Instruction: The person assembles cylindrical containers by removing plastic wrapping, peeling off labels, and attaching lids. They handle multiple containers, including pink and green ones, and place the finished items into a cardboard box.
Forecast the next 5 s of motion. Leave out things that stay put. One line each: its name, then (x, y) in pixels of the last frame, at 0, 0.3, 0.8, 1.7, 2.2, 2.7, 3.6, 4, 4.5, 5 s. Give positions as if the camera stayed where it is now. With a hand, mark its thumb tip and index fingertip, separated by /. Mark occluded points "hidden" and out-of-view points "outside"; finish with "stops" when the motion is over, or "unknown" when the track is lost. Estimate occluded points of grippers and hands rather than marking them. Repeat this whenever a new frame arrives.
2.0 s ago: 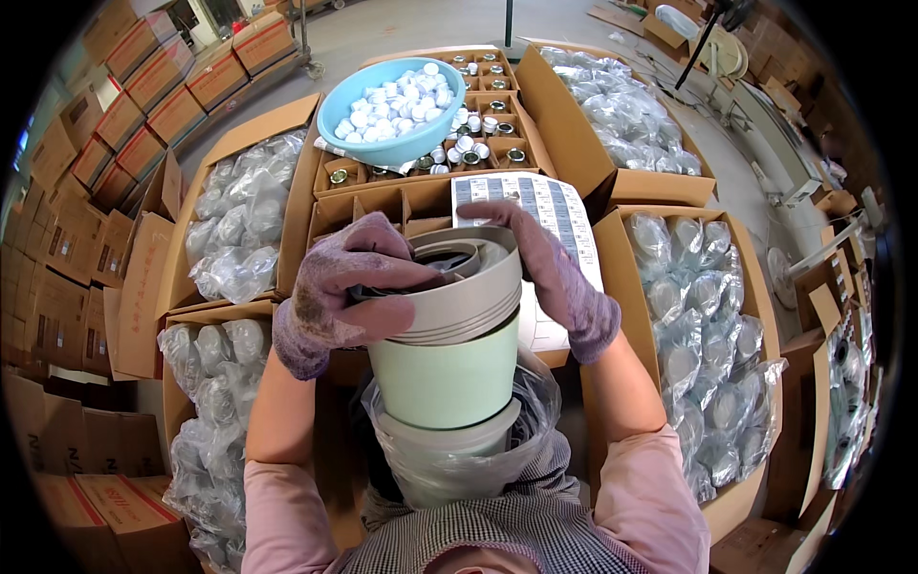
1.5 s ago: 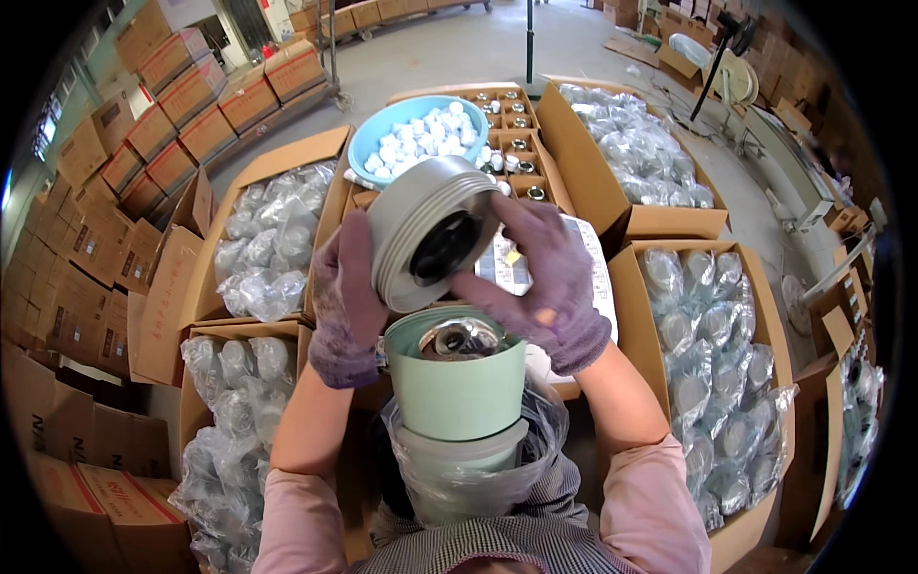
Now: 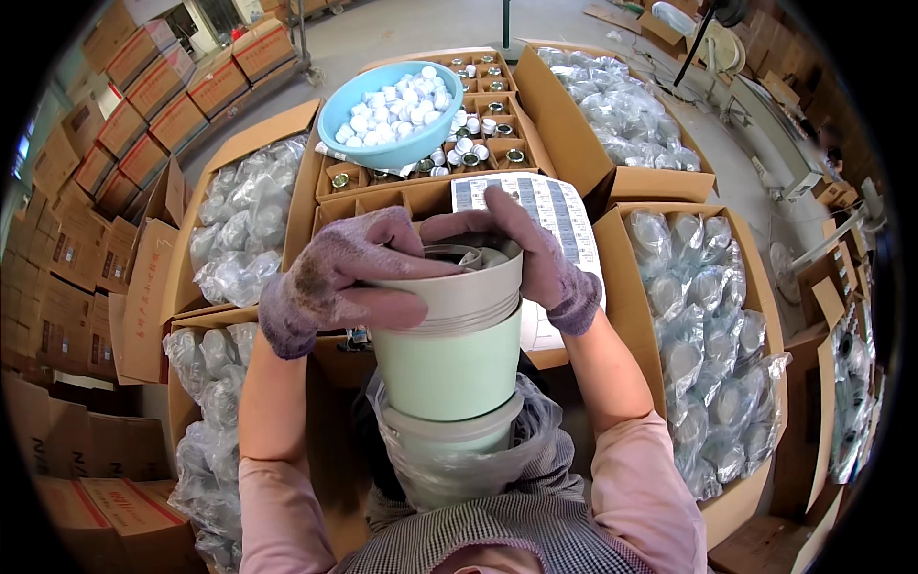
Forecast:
mint green jug: (449, 390) (449, 390) (442, 410) (476, 437) (430, 418) (464, 428) (442, 430) (454, 442) (441, 430) (453, 448)
grey screw lid: (456, 280) (466, 294) (432, 301) (501, 303) (416, 305) (475, 325) (437, 323) (461, 342) (430, 331) (447, 354)
left hand: (412, 319)/(450, 268) (434, 340)/(468, 288) (372, 312)/(412, 304) (519, 339)/(476, 314) (360, 291)/(393, 250) (390, 336)/(424, 304) (415, 362)/(419, 312) (434, 371)/(435, 329) (392, 349)/(408, 321) (426, 381)/(436, 346)
right hand: (490, 190)/(429, 234) (479, 254)/(438, 248) (490, 277)/(469, 242) (513, 261)/(429, 262) (479, 292)/(440, 228) (507, 256)/(441, 261) (486, 313)/(437, 301) (483, 320)/(436, 312) (460, 326)/(437, 304) (477, 344)/(459, 331)

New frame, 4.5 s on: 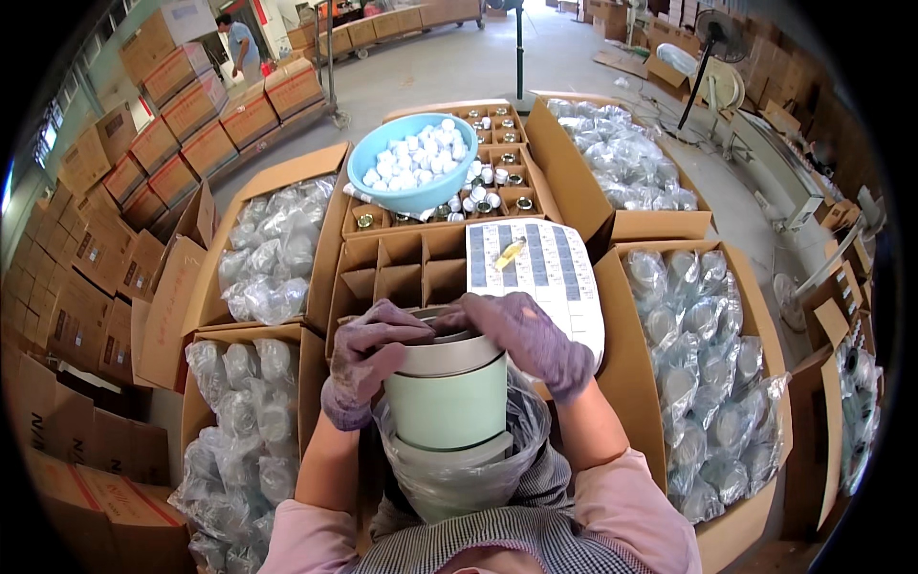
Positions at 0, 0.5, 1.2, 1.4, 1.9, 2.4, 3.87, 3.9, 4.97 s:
mint green jug: (449, 423) (459, 439) (446, 441) (457, 426) (444, 444) (447, 453) (435, 449) (428, 439) (519, 381)
grey screw lid: (445, 342) (458, 359) (438, 365) (459, 341) (444, 368) (450, 373) hidden hidden (618, 302)
clear plastic bag: (459, 485) (459, 485) (459, 485) (459, 485) (459, 485) (459, 485) (396, 421) (387, 420) (547, 376)
left hand: (412, 352)/(427, 332) (439, 379)/(449, 352) (384, 378)/(433, 362) (403, 356)/(436, 329) (403, 383)/(430, 359) (446, 385)/(441, 360) (393, 315)/(384, 274) (404, 281)/(397, 243) (410, 457)/(432, 450)
right hand: (469, 339)/(451, 322) (483, 353)/(468, 344) (453, 391)/(456, 341) (509, 376)/(468, 317) (461, 387)/(457, 344) (461, 371)/(445, 336) (482, 422)/(464, 341) (476, 419)/(462, 342) (649, 273)/(645, 251)

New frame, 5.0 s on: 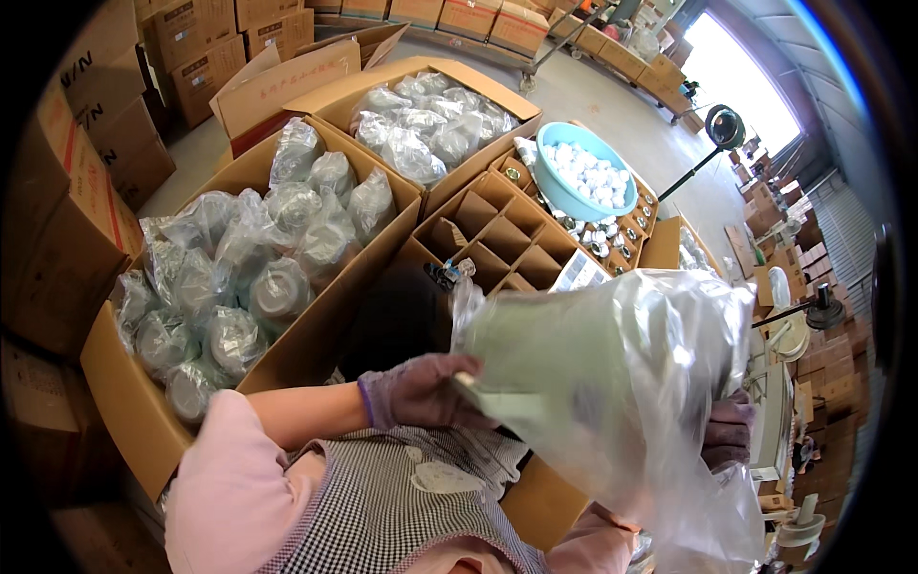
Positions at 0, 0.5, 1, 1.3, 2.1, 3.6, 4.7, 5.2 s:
mint green jug: (588, 373) (336, 87) (385, 90) (348, 109) hidden hidden hidden hidden
grey screw lid: (688, 373) (419, 95) (394, 71) (349, 92) hidden hidden hidden hidden
clear plastic bag: (631, 380) (342, 86) (387, 81) (343, 99) (358, 119) hidden hidden hidden
pink jug with grey lid: hidden (454, 136) (454, 136) (454, 136) (454, 136) (442, 127) (525, 368) (530, 348)
clear plastic bag: hidden (457, 132) (457, 132) (457, 132) (457, 132) (445, 111) (532, 304) (466, 402)
left hand: (469, 365)/(493, 373) (299, 122)/(297, 111) (364, 107)/(354, 100) (346, 130)/(341, 132) (367, 115)/(357, 113) (401, 135)/(413, 136) (503, 345)/(507, 280) (391, 441)/(425, 390)
right hand: (696, 378)/(699, 366) (507, 224)/(502, 217) (499, 277)/(495, 277) (483, 278)/(481, 278) (477, 284)/(477, 282) (473, 303)/(476, 296) (566, 323)/(605, 296) (620, 341)/(644, 311)

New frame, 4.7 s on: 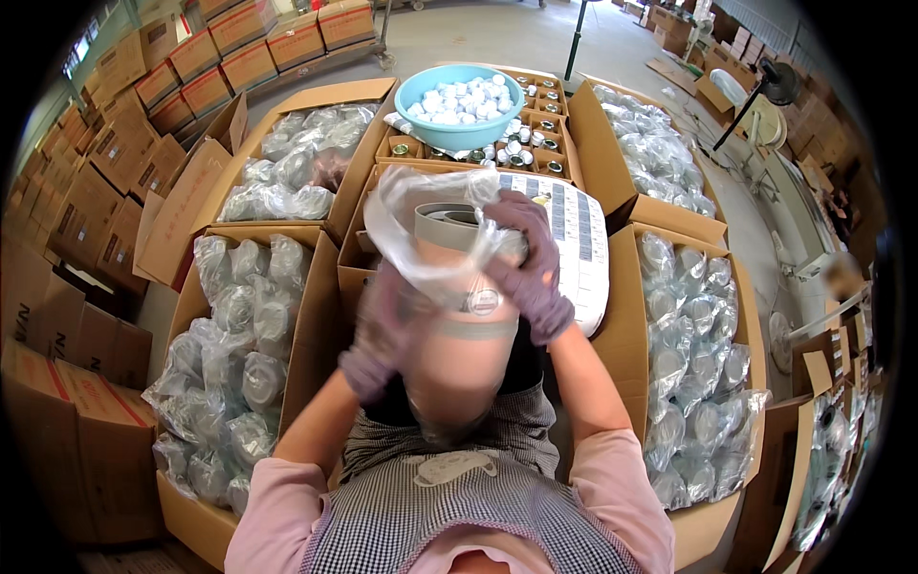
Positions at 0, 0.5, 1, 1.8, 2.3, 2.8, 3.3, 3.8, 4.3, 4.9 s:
pink jug with grey lid: (462, 330) (462, 306) (481, 293) (497, 292) (493, 308) (502, 313) (505, 312) (504, 312) (500, 303) (497, 305)
clear plastic bag: (438, 265) (453, 384) (477, 381) (477, 381) (477, 381) (477, 381) (477, 381) (477, 381) (477, 381) (487, 410)
yellow utility knife: (529, 203) (529, 203) (529, 203) (415, 221) (456, 268) (376, 223) (383, 229) (389, 234) (417, 272) (472, 346)
black oval sticker: (466, 301) (466, 301) (466, 301) (466, 301) (510, 282) (418, 227) (380, 272) (379, 268) stops
left hand: (442, 317)/(409, 258) (417, 451)/(415, 393) (494, 221)/(495, 210) (412, 200)/(425, 206) (466, 279)/(462, 262) (393, 236)/(378, 242) (367, 275)/(343, 290) (412, 241)/(403, 246) (478, 244)/(484, 240) (494, 359)/(470, 328)
right hand: (480, 261)/(500, 211) (551, 241)/(558, 196) (489, 253)/(508, 209) (544, 205)/(527, 218) (544, 209)/(532, 221) (563, 217)/(549, 226) (568, 212)/(549, 226) (582, 212)/(556, 222) (531, 216)/(530, 202) (564, 212)/(539, 202)

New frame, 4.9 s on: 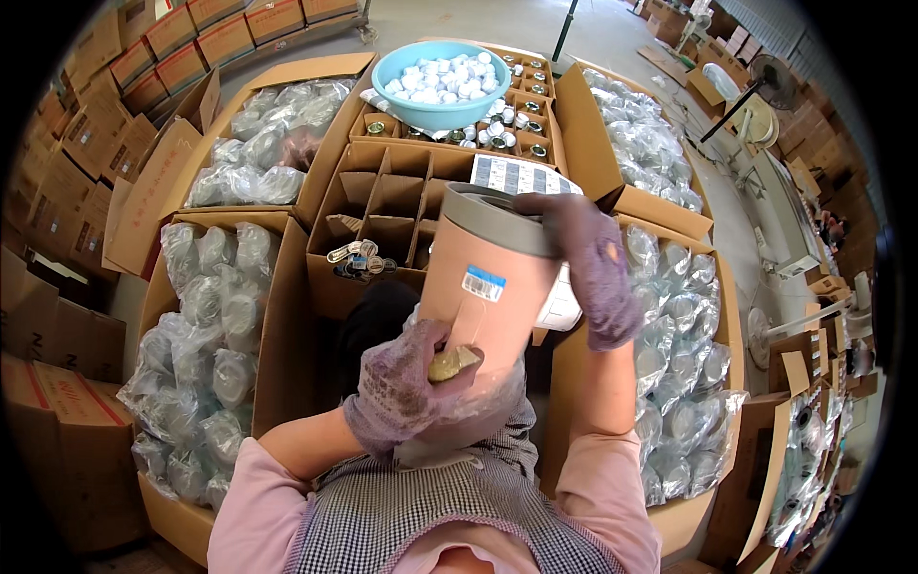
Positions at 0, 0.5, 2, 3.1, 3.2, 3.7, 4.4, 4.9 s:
pink jug with grey lid: (480, 309) (471, 322) (507, 296) (481, 322) (481, 320) (481, 322) (472, 311) (473, 310)
clear plastic bag: (466, 416) (459, 398) stops
yellow utility knife: (453, 362) hidden (525, 196) stops
blue and white barcode sticker: (483, 283) (483, 283) (483, 283) (509, 283) (508, 283) (508, 289) (367, 266) hidden
left hand: (475, 369)/(452, 336) (445, 274)/(445, 265) (488, 158)/(482, 153) (494, 291)/(489, 288) (497, 291)/(489, 287) (498, 307)/(495, 296) (355, 264)/(335, 276) (442, 209)/(449, 188)
right hand: (561, 215)/(534, 202) (528, 213)/(514, 208) (547, 248)/(557, 222) (516, 246)/(507, 223) (515, 248)/(506, 224) (516, 245)/(507, 223) (531, 224)/(532, 221) (530, 215)/(523, 209)

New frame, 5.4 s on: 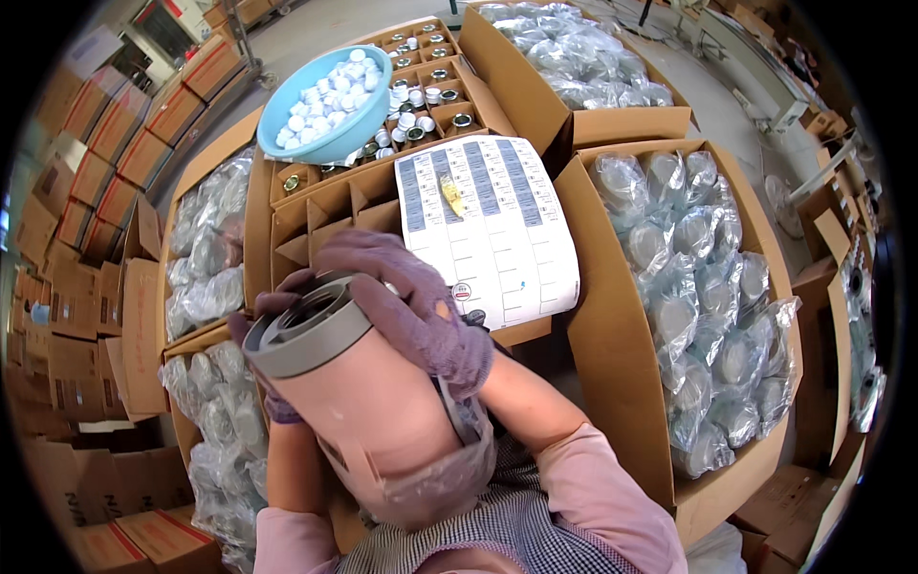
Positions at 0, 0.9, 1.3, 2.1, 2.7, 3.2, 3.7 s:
pink jug with grey lid: (373, 395) (390, 323) (390, 323) (390, 323) (414, 353) (413, 364) (418, 358)
white barcode label: hidden (527, 233) (517, 235) (471, 164) (362, 304) (362, 329) (370, 321)
left hand: (230, 315)/(286, 305) (503, 247)/(501, 222) (496, 244)/(494, 231) (449, 180)/(443, 175) (324, 302)/(319, 291) (337, 333)/(332, 327) (343, 329)/(337, 320)
right hand: (363, 287)/(352, 255) (530, 245)/(524, 224) (526, 237)/(518, 225) (526, 213)/(529, 181) (368, 235)/(363, 226) (374, 273)/(358, 238) (405, 323)/(358, 241)

